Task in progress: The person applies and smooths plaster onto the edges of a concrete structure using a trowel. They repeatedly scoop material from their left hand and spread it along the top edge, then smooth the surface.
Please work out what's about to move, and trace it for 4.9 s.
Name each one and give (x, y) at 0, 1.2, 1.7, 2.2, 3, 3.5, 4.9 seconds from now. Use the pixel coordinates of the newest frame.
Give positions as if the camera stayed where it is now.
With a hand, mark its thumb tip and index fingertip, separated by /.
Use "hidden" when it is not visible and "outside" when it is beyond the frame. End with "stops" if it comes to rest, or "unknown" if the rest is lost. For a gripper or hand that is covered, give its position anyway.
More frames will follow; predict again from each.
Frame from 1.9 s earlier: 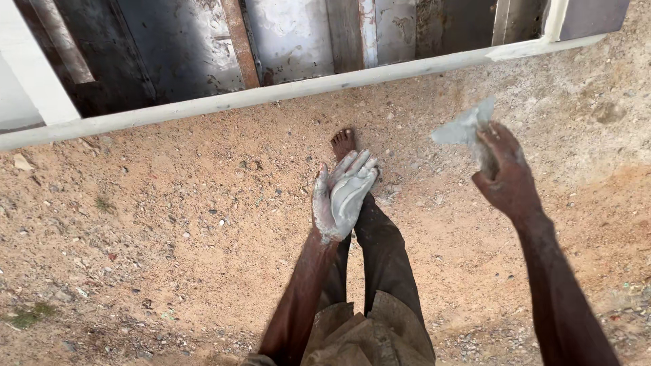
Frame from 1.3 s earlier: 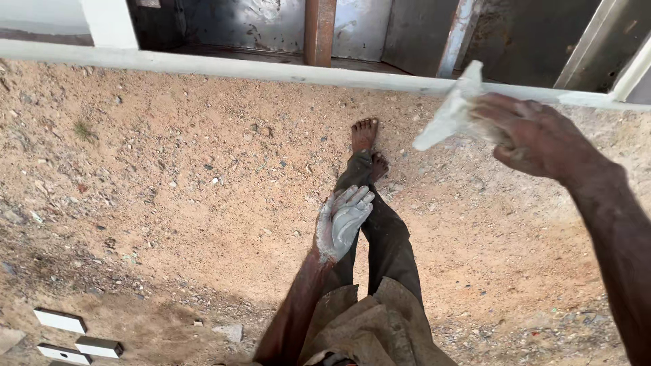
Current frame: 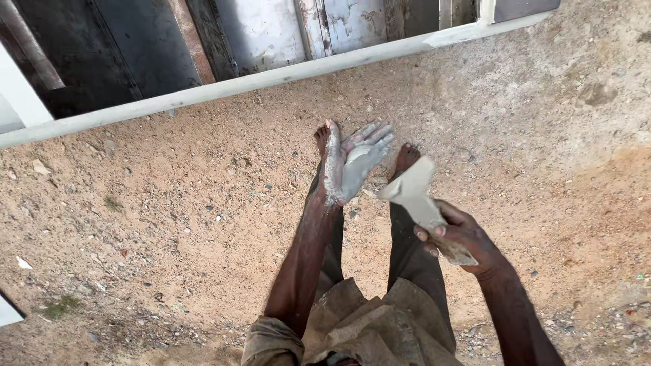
T-shaped plaster scraper: (421, 203) (421, 83) (425, 77) (418, 71) (435, 71) (437, 76) (417, 112)
left hand: (331, 128)/(374, 128) (319, 183)/(339, 187) (322, 177)/(344, 182) (318, 173)/(339, 178) (323, 177)/(342, 183) (331, 173)/(350, 179) (337, 165)/(360, 172)
right hand: (428, 230)/(415, 195) (409, 120)/(429, 87) (414, 127)/(433, 88) (411, 121)/(427, 75) (419, 96)/(440, 79) (419, 110)/(443, 81) (411, 141)/(427, 107)

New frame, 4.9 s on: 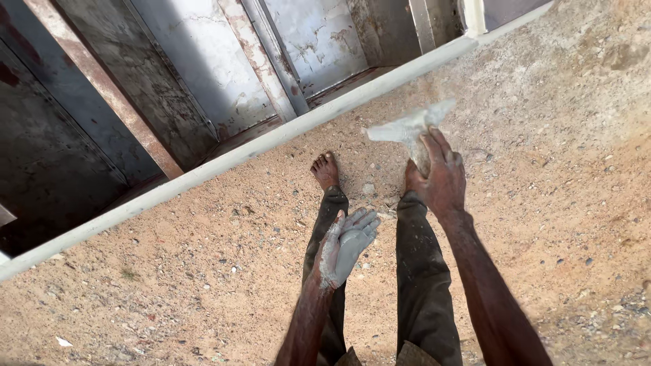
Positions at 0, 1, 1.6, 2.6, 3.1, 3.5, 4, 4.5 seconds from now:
T-shaped plaster scraper: (415, 133) (416, 152) (397, 221) (426, 86) (409, 139) (293, 169) (500, 131) (475, 159)
left hand: (337, 213)/(365, 211) (337, 206)/(361, 200) (346, 177)/(379, 153) (308, 223)/(337, 206) (320, 219)/(350, 203) (318, 228)/(346, 212) (339, 196)/(378, 174) (326, 201)/(370, 181)
right hand: (416, 166)/(426, 127) (423, 178)/(428, 144) (415, 269)/(413, 226) (427, 137)/(436, 86) (426, 185)/(422, 137) (344, 193)/(310, 158) (494, 177)/(491, 141) (485, 191)/(475, 150)

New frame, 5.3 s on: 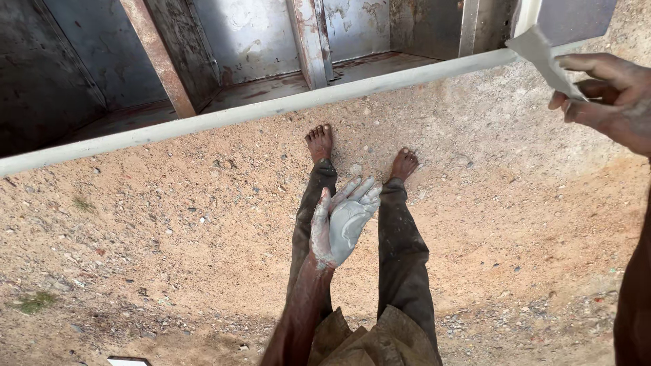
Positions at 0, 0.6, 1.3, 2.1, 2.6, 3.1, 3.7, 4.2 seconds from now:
T-shaped plaster scraper: (546, 65) (488, 230) (500, 344) (405, 236) (407, 113) (394, 102) (406, 107) (402, 95)
left hand: (320, 189)/(358, 179) (338, 173)/(391, 158) (479, 284)/(493, 211) (362, 190)/(385, 155) (305, 199)/(329, 191) (293, 208)/(317, 204) (300, 206)/(326, 204) (298, 203)/(323, 200)
right hand: (553, 104)/(541, 62) (494, 260)/(484, 228) outside/(496, 334) (419, 280)/(424, 232) (396, 161)/(415, 119) (388, 148)/(403, 107) (393, 155)/(413, 118) (392, 143)/(408, 97)

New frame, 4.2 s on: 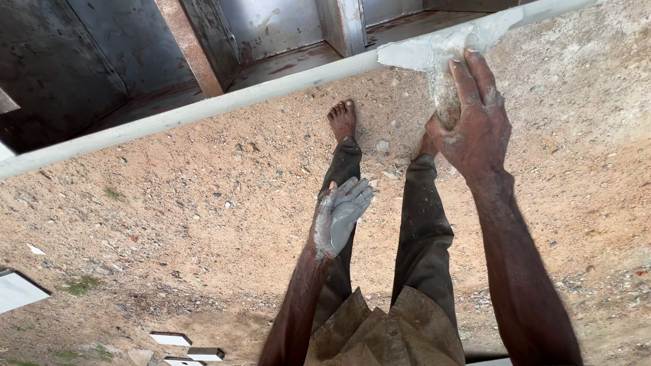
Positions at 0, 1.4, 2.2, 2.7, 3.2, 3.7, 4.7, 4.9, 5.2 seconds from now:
T-shaped plaster scraper: (448, 59) outside hidden hidden hidden hidden hidden hidden hidden
left hand: (331, 185)/(354, 181) outside unknown
right hand: (434, 115)/(456, 60) outside unknown

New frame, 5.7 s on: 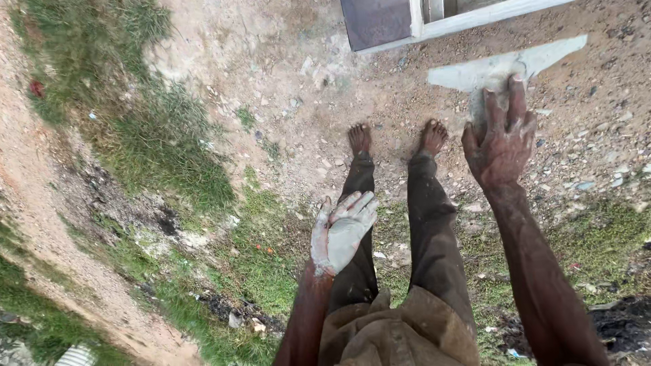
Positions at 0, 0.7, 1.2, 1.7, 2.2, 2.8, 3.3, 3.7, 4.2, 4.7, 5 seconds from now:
T-shaped plaster scraper: (498, 81) (498, 51) (518, 59) (522, 58) (504, 49) (511, 37) (512, 68) (509, 33) (509, 33) (523, 55) (511, 30)
left hand: (325, 196)/(359, 190) (337, 207)/(365, 203) (341, 202)/(369, 198) (347, 197)/(375, 194) (346, 192)/(374, 189) (351, 183)/(381, 179) (348, 183)/(379, 177) (351, 181)/(380, 176) (348, 181)/(378, 177) (349, 171)/(380, 164) (350, 173)/(380, 168)
right hand: (468, 128)/(492, 95) (488, 99)/(499, 65) (495, 101)/(518, 75) (496, 95)/(518, 70) (483, 97)/(499, 64) (490, 100)/(509, 61) (491, 111)/(511, 77) (492, 93)/(515, 52) (495, 91)/(510, 50) (505, 105)/(531, 68) (497, 87)/(517, 41)

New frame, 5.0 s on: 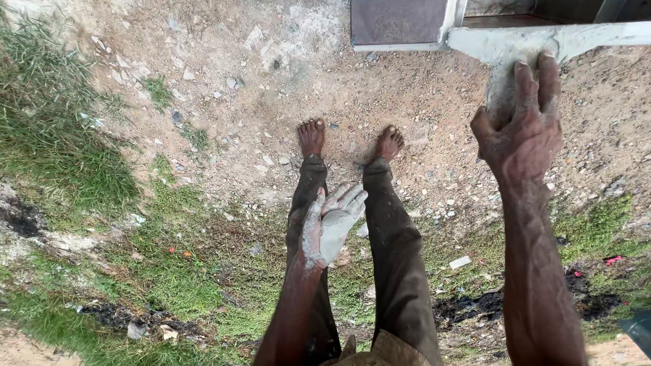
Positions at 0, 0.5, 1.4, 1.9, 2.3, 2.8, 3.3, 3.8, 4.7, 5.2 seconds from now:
T-shaped plaster scraper: (519, 56) (513, 56) (517, 58) (478, 126) (419, 184) (541, 119) (449, 88) (490, 207) (524, 91) (490, 93)
left hand: (318, 191)/(351, 185) (318, 195)/(350, 189) (322, 189)/(353, 183) (342, 173)/(377, 166) (379, 141)/(407, 127) (352, 148)/(386, 131) (317, 200)/(346, 183) (337, 154)/(396, 136) (338, 182)/(355, 178) (330, 206)/(347, 207)
right hand: (490, 115)/(523, 70) (477, 113)/(513, 69) (487, 113)/(519, 68) (459, 154)/(477, 115) (422, 239)/(425, 189) (538, 184)/(545, 127) (490, 142)/(464, 91) (513, 241)/(483, 199) (483, 125)/(524, 102) (463, 115)/(491, 97)

